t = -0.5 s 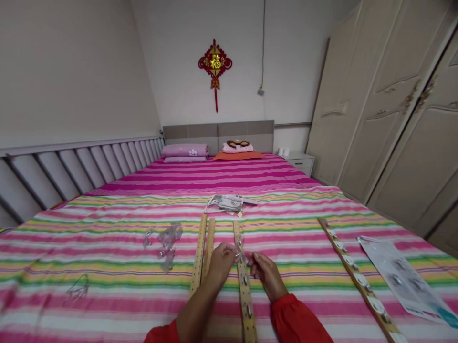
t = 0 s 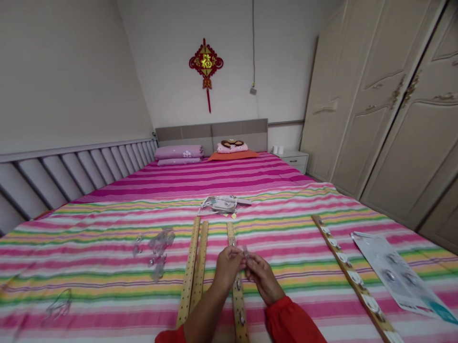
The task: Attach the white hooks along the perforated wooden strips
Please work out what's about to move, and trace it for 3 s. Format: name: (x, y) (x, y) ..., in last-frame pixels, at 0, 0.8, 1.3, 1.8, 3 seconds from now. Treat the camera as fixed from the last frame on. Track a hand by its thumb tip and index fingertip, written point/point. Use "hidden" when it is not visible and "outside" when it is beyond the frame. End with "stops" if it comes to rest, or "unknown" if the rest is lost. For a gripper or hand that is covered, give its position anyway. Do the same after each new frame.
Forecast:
clear adhesive hook: (244, 253) (242, 261) (244, 256) (243, 257) (231, 228)
left hand: (247, 250)/(241, 252) (243, 256)/(239, 259) (248, 259)/(241, 259) (245, 254)/(239, 257) (229, 227)/(228, 227)
right hand: (247, 260)/(244, 254) (245, 267)/(244, 254) (249, 257)/(244, 258) (247, 258)/(241, 253) (233, 226)/(233, 230)

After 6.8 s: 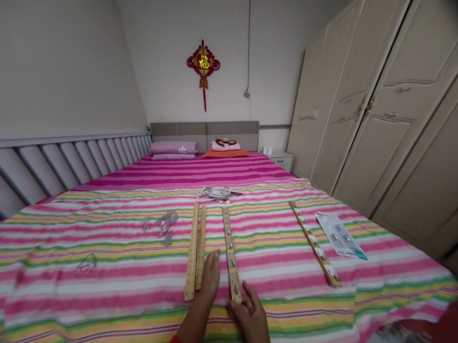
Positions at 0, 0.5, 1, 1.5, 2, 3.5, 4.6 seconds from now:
perforated wooden strip with a row of hooks: (230, 251) (231, 250) (247, 245) (295, 240) (302, 241) (300, 237) (300, 237)
clear adhesive hook: (225, 212) (226, 213) (234, 209) (284, 203) (289, 206) (285, 206) (285, 206)
left hand: (216, 253)/(221, 251) (217, 254)/(221, 251) (216, 253)/(220, 252) (217, 253)/(220, 251) (217, 253)/(220, 252) (193, 254)/(190, 249) (190, 253)/(190, 249)
right hand: (233, 301)/(242, 283) (235, 296)/(239, 281) (268, 295)/(266, 283) (313, 282)/(312, 272) (318, 280)/(318, 271) (222, 295)/(223, 305) unknown

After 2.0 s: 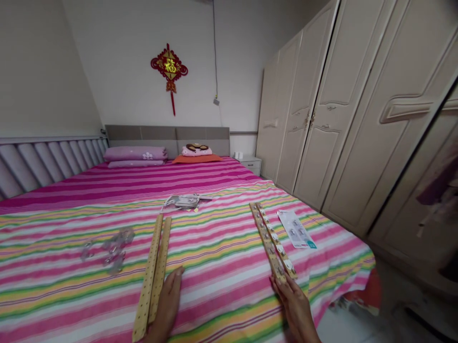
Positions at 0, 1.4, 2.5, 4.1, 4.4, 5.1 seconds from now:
perforated wooden strip: (162, 264) (162, 264) hidden (188, 268) stops
clear adhesive hook: (115, 266) (115, 266) (115, 266) (111, 280) (117, 285) (124, 287)
clear adhesive hook: hidden hidden hidden (105, 283) (114, 288) (109, 294)
left hand: (179, 272)/(184, 269) (146, 279)/(144, 274) (144, 280)/(146, 273) (98, 287)/(99, 287) (108, 301)/(110, 296) (92, 305)/(96, 302)
right hand: (278, 279)/(279, 269) (181, 323)/(183, 334) unknown

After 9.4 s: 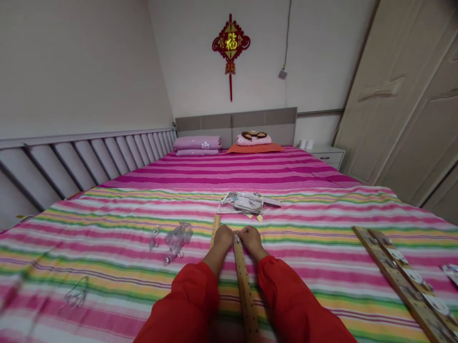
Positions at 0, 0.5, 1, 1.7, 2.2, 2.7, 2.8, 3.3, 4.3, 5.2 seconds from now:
clear adhesive hook: hidden hidden (171, 334) (165, 341) (161, 340) outside outside (243, 299) (242, 266) (242, 266)
right hand: (237, 230)/(242, 237) (244, 234)/(245, 241) (252, 262)/(252, 264) outside outside outside outside (250, 304)/(254, 314) (246, 264)/(251, 273) (247, 264)/(251, 272)

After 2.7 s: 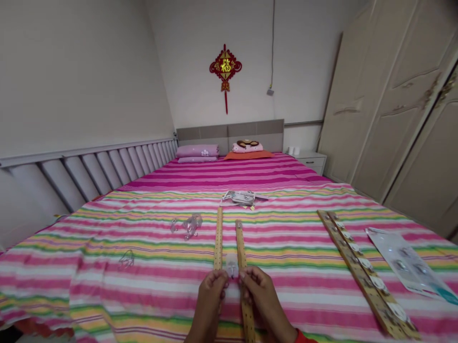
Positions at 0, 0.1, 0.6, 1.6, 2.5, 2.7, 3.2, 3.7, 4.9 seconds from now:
clear adhesive hook: (232, 268) (236, 265) (241, 247) (240, 236) stops
left hand: (228, 272)/(225, 277) (233, 272)/(230, 276) (239, 248)/(237, 253) (236, 237)/(235, 238) (236, 238)/(235, 239) (236, 238)/(236, 237) (236, 241)/(236, 236) (238, 238)/(242, 234) (196, 233)/(196, 232)
right hand: (240, 270)/(241, 277) (242, 268)/(244, 275) (245, 249)/(248, 256) (243, 235)/(246, 241) (244, 236)/(247, 241) (244, 236)/(247, 241) (243, 240)/(245, 240) (243, 237)/(242, 231) (247, 238)/(244, 237)

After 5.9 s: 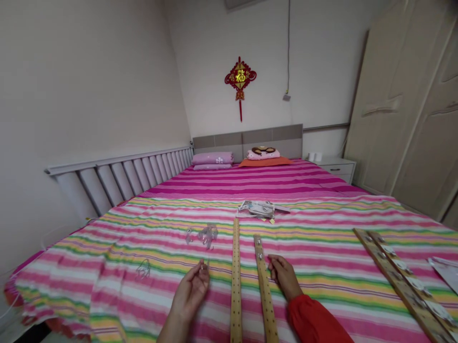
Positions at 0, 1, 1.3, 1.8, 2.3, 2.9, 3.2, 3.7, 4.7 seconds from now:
clear adhesive hook: (203, 266) (256, 294) (262, 296) (268, 313) (269, 309) (269, 293) (266, 284) (262, 274) (263, 274)
left hand: (200, 267)/(199, 260) (250, 297)/(248, 288) (258, 303)/(257, 292) (268, 314)/(270, 316) (279, 338)/(290, 341) (263, 290)/(262, 287) (267, 283)/(265, 285) (260, 272)/(258, 270) (257, 272)/(258, 270)
right hand: (270, 256)/(268, 257) (265, 310)/(265, 308) (269, 305)/(269, 308) (279, 302)/(277, 323) (274, 315)/(280, 329) (277, 294)/(282, 306) (272, 284)/(275, 292) (269, 272)/(273, 279) (269, 271)/(272, 279)

